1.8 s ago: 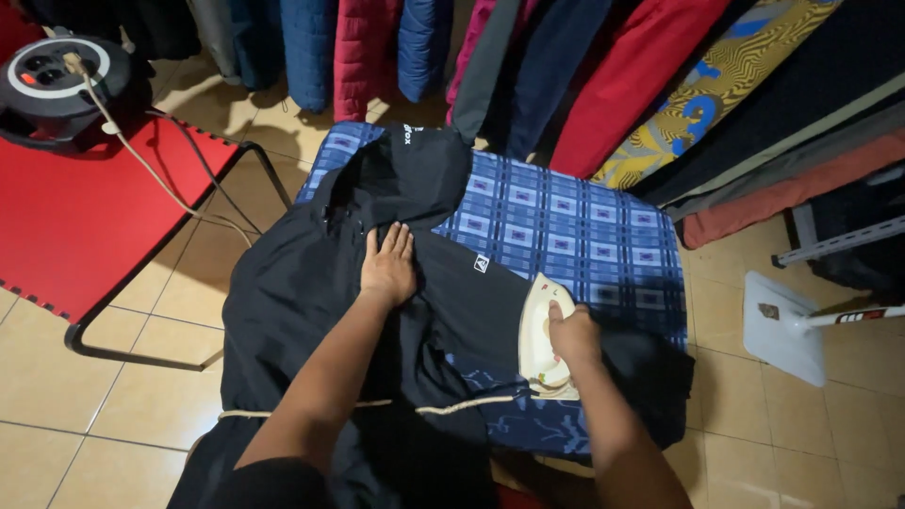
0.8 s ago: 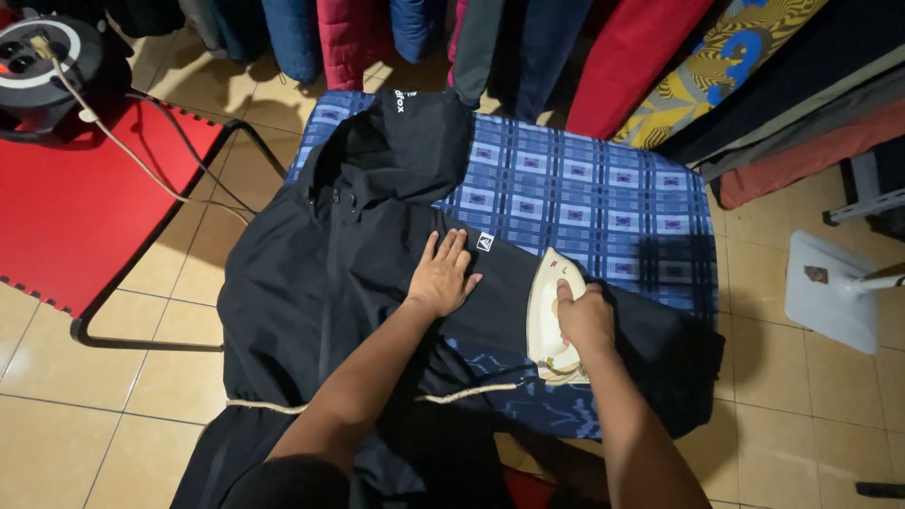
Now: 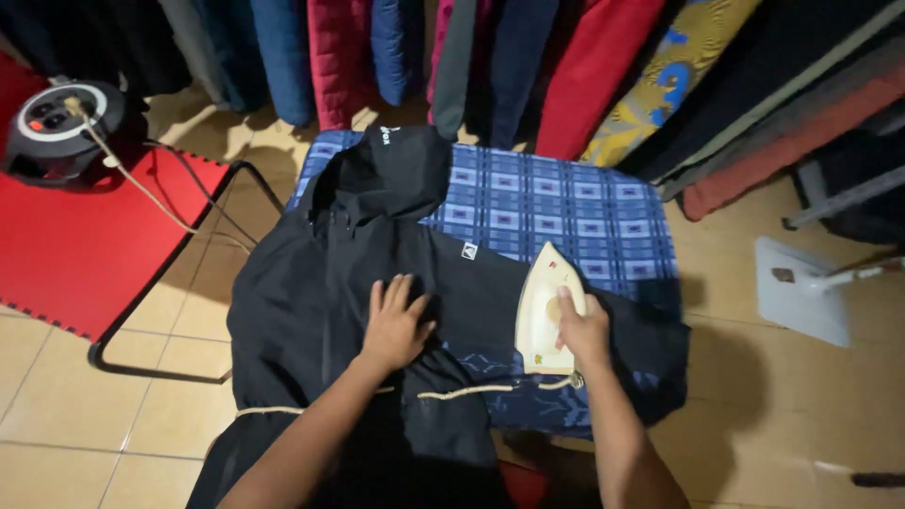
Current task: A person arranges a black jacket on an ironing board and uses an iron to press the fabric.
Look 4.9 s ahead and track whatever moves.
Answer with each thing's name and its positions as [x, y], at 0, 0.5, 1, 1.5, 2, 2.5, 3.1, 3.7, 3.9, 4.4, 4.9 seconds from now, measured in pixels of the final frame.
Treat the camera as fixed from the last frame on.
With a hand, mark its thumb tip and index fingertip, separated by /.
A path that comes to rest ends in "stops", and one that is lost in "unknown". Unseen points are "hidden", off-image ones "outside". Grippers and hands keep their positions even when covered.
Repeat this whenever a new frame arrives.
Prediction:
cream electric clothes iron: [549, 314] [595, 365] [530, 323] [496, 305] [491, 298] [485, 306] [486, 323] [480, 309] [483, 304] [517, 310] [517, 303]
left hand: [433, 326]/[426, 298] [409, 342]/[398, 312] [419, 313]/[410, 291] [411, 324]/[402, 295] [412, 326]/[401, 294] [407, 331]/[395, 296] [407, 345]/[394, 298] stops
right hand: [564, 292]/[564, 309] [653, 351]/[611, 355] [537, 309]/[537, 311] [481, 282]/[502, 284] [472, 277]/[498, 280] [466, 300]/[489, 296] [473, 327]/[486, 313] [467, 302]/[486, 295] [459, 291]/[483, 290] [503, 287]/[523, 298] [498, 277]/[518, 288]

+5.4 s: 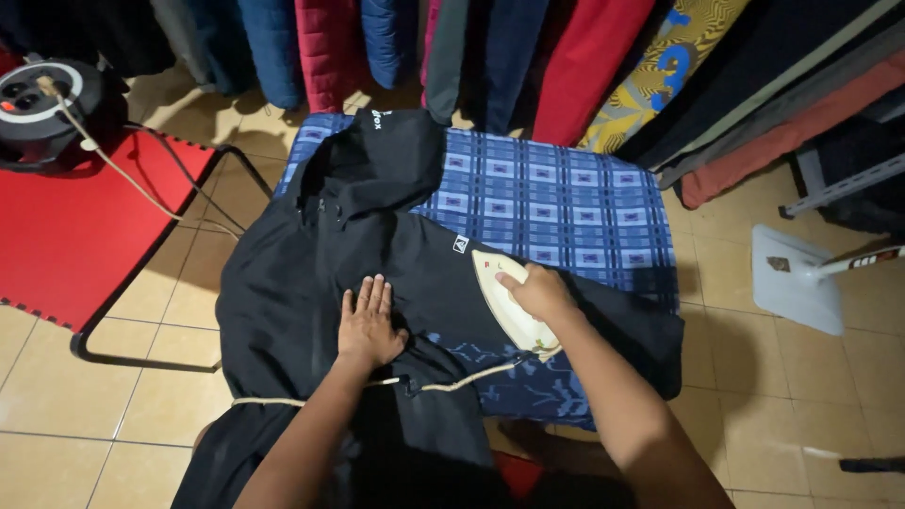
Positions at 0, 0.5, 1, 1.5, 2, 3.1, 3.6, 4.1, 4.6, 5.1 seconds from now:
cream electric clothes iron: [513, 301] [577, 303] [536, 327] [598, 338] [637, 344] [600, 347] [654, 360] [549, 316] [626, 327] [631, 329]
left hand: [402, 334]/[386, 287] [403, 333]/[386, 286] [451, 303]/[443, 263] [485, 310]/[465, 278] [483, 313]/[464, 278] [482, 313]/[463, 278] [461, 308]/[439, 274] [462, 309]/[439, 274] [463, 307]/[440, 273] [503, 286]/[490, 256]
right hand: [497, 275]/[520, 285] [573, 269]/[589, 286] [534, 295]/[550, 304] [600, 304]/[619, 321] [639, 303]/[656, 333] [605, 308]/[624, 325] [669, 323]/[674, 345] [544, 283]/[567, 294] [637, 286]/[659, 308] [643, 288]/[650, 318]

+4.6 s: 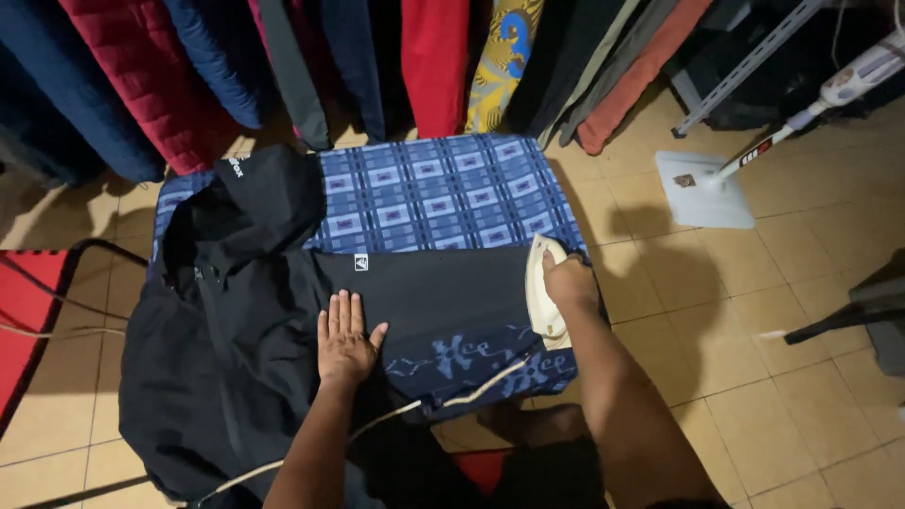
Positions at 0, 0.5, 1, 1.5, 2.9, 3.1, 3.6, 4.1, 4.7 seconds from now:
cream electric clothes iron: [549, 291] [549, 293] [552, 289] [553, 289] [512, 288] [541, 287] [538, 286] [415, 300] [457, 290]
left hand: [386, 325]/[355, 299] [418, 292]/[398, 266] [424, 287]/[397, 260] [425, 287]/[398, 260] [402, 283]/[387, 260] [403, 282]/[388, 259] [361, 283]/[342, 259] stops
right hand: [544, 250]/[573, 263] [545, 252]/[564, 276] [550, 251]/[563, 274] [551, 250]/[563, 274] [500, 254]/[528, 267] [534, 249]/[556, 266] [532, 252]/[550, 272] [394, 271]/[425, 272] [437, 257]/[468, 265]

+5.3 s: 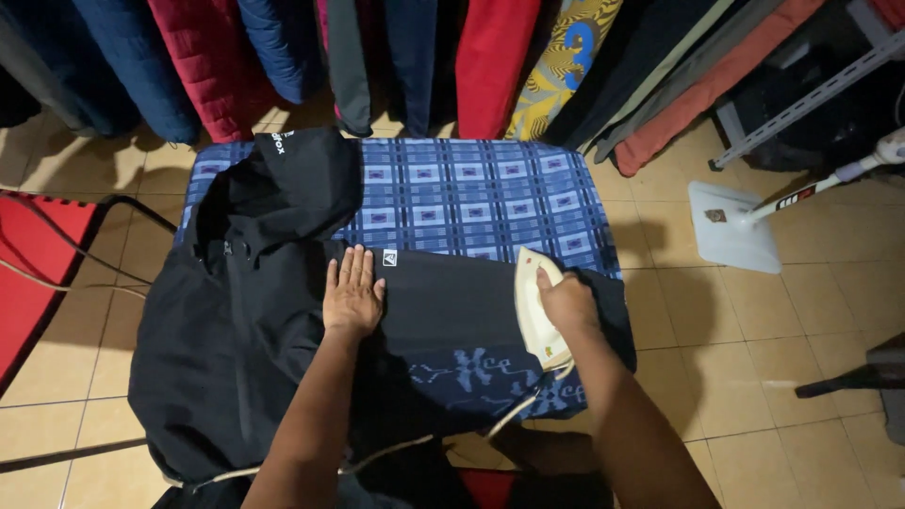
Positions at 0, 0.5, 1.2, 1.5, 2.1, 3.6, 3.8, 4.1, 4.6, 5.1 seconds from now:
cream electric clothes iron: [543, 307] [567, 313] [566, 313] [550, 308] [450, 306] [420, 336] [414, 338] [416, 327] [403, 325] [401, 327]
left hand: [382, 281]/[368, 255] [381, 279]/[366, 252] [461, 308]/[444, 275] [378, 335]/[360, 302] [376, 336]/[358, 304] [373, 380]/[326, 316] [370, 387]/[322, 319] [370, 395]/[320, 320] [370, 394]/[307, 323] [372, 396]/[309, 324]
right hand: [536, 270]/[561, 287] [567, 274]/[584, 297] [566, 275]/[580, 298] [543, 273]/[560, 288] [431, 267]/[459, 277] [401, 335]/[423, 318] [393, 334]/[415, 320] [399, 316]/[425, 302] [381, 313]/[409, 300] [378, 317]/[406, 305]

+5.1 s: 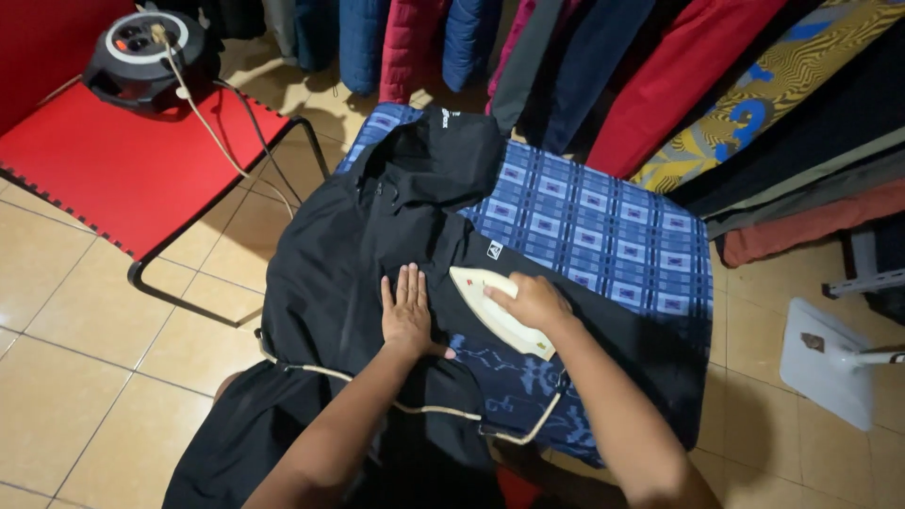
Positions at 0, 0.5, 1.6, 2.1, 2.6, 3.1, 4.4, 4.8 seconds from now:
cream electric clothes iron: [501, 310] [508, 303] [472, 275] [471, 269] [472, 288] [469, 274] [505, 357] [524, 325]
left hand: [451, 358]/[422, 276] [455, 240]/[457, 223] [410, 267]/[425, 211] [410, 270]/[427, 212] [409, 273]/[428, 214] [402, 283]/[426, 213] [415, 277]/[428, 218] [444, 314]/[421, 243]
right hand: [487, 292]/[509, 293] [501, 277]/[517, 294] [457, 242]/[480, 258] [460, 234]/[480, 252] [457, 260]/[482, 272] [452, 243]/[475, 259] [485, 344]/[509, 348] [513, 300]/[528, 321]

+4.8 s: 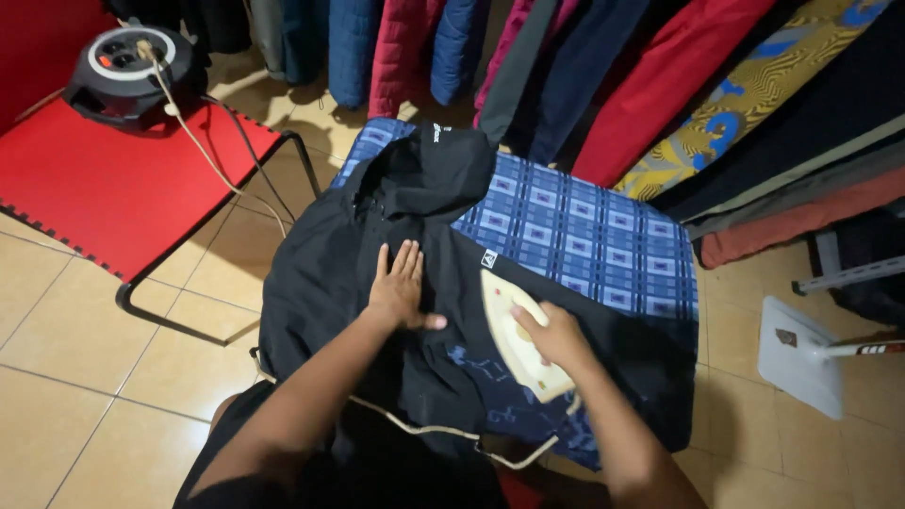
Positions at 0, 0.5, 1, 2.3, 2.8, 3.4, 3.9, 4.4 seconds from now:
cream electric clothes iron: [525, 334] [492, 328] [583, 357] [644, 371] [545, 327] [628, 368] [630, 366] [422, 291]
left hand: [446, 326]/[421, 256] [431, 342]/[411, 264] [427, 343]/[409, 266] [493, 292]/[469, 256] [480, 285]/[468, 256] [477, 284]/[465, 256] [503, 332]/[497, 322] [443, 329]/[423, 316]
right hand: [513, 310]/[528, 329] [477, 297]/[499, 305] [577, 319]/[592, 338] [653, 337]/[659, 367] [545, 294]/[558, 308] [642, 333]/[644, 359] [629, 365]/[639, 365] [435, 359]/[434, 318]

